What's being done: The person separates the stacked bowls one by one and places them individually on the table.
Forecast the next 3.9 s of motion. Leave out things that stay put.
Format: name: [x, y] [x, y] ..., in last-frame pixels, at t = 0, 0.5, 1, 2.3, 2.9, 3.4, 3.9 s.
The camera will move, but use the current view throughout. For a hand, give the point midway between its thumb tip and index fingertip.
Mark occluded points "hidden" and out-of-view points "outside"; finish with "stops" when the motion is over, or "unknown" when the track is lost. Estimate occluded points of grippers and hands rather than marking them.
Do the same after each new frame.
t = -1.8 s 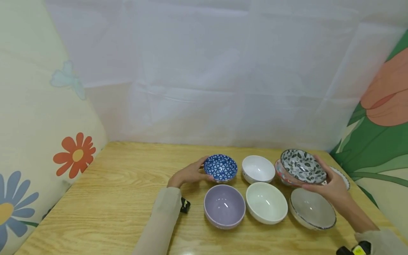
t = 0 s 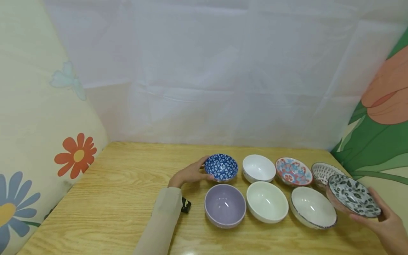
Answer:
green leaf-patterned bowl: [353, 197] [361, 208] hidden [356, 215] [356, 213] [348, 210] [348, 210]
right hand: [355, 198] [364, 208] unknown

